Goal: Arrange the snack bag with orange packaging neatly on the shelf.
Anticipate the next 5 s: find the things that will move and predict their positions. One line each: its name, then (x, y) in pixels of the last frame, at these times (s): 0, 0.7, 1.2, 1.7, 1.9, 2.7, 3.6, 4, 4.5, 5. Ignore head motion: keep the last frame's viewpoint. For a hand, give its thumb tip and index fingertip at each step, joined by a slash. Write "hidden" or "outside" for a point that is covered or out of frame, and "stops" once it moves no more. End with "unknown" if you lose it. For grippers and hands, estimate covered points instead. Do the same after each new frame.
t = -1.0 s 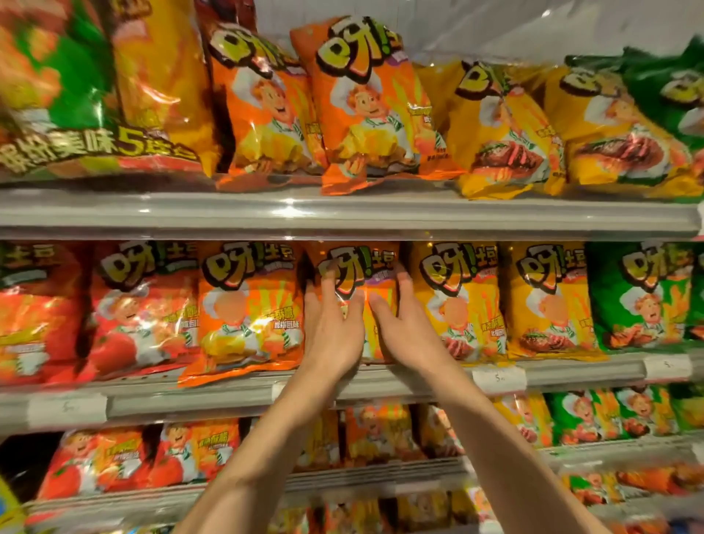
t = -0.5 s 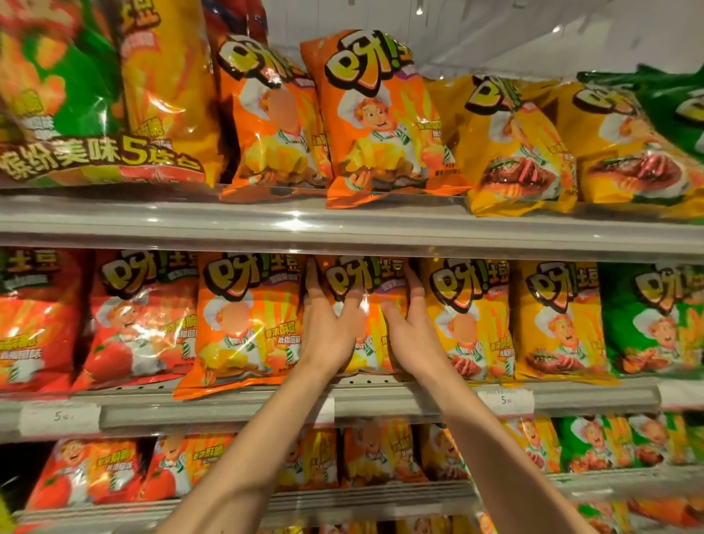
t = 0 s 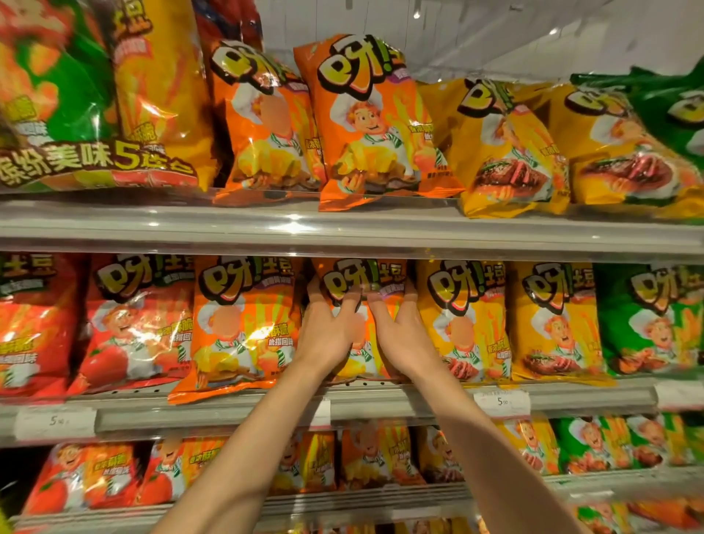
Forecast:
orange snack bag: (242, 325) (242, 325) (242, 325) (242, 325) (242, 325) (255, 316) (253, 319) stops
left hand: (357, 288)/(317, 273) (342, 304)/(338, 281) (350, 305)/(325, 276) (236, 377)/(237, 347) (187, 366)/(187, 343) (233, 298)/(205, 273) (226, 308)/(227, 286) (280, 345)/(269, 293) (286, 354)/(279, 303) (273, 355)/(265, 303)
right hand: (372, 291)/(407, 282) (386, 303)/(374, 293) (381, 310)/(390, 288) (391, 381)/(383, 374) (336, 368)/(328, 358) (253, 298)/(309, 279) (248, 321)/(267, 296) (318, 331)/(354, 292) (326, 335)/(355, 293) (324, 339)/(359, 292)

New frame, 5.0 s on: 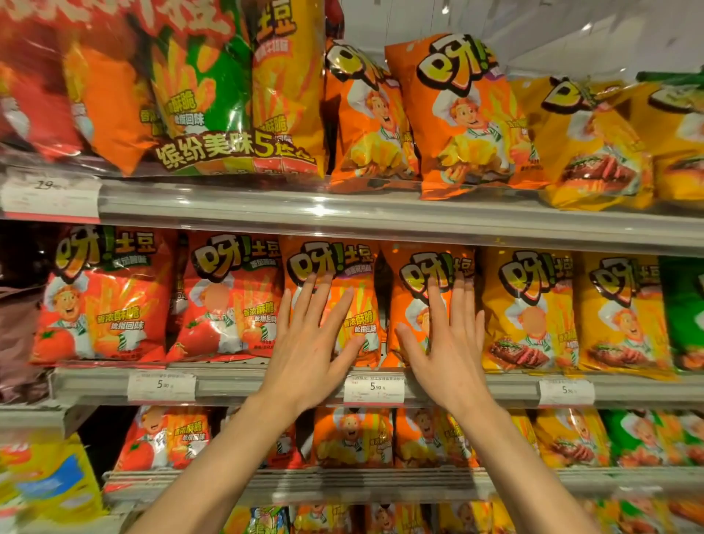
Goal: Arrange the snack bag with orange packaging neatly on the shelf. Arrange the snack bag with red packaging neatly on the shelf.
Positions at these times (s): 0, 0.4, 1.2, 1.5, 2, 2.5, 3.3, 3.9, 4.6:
red snack bag: (228, 296) (228, 296) (228, 296) (221, 295) (227, 295) (225, 297) (208, 298) (218, 299) (220, 298)
red snack bag: (107, 294) (107, 294) (107, 294) (107, 294) (107, 294) (107, 294) (114, 296) (120, 297) (130, 297)
left hand: (360, 333)/(348, 285) (319, 365)/(307, 330) (184, 369)/(184, 346) (182, 323)/(176, 285) (197, 291)/(188, 259) (190, 292)/(194, 263) (67, 280)/(72, 257) (115, 285)/(120, 254) (142, 289)/(140, 251)
right hand: (404, 321)/(436, 279) (430, 383)/(431, 360) (337, 383)/(326, 378) (228, 314)/(234, 299) (238, 297)/(255, 268) (247, 304)/(260, 275) (105, 296)/(150, 282) (186, 297)/(233, 273) (182, 304)/(229, 278)

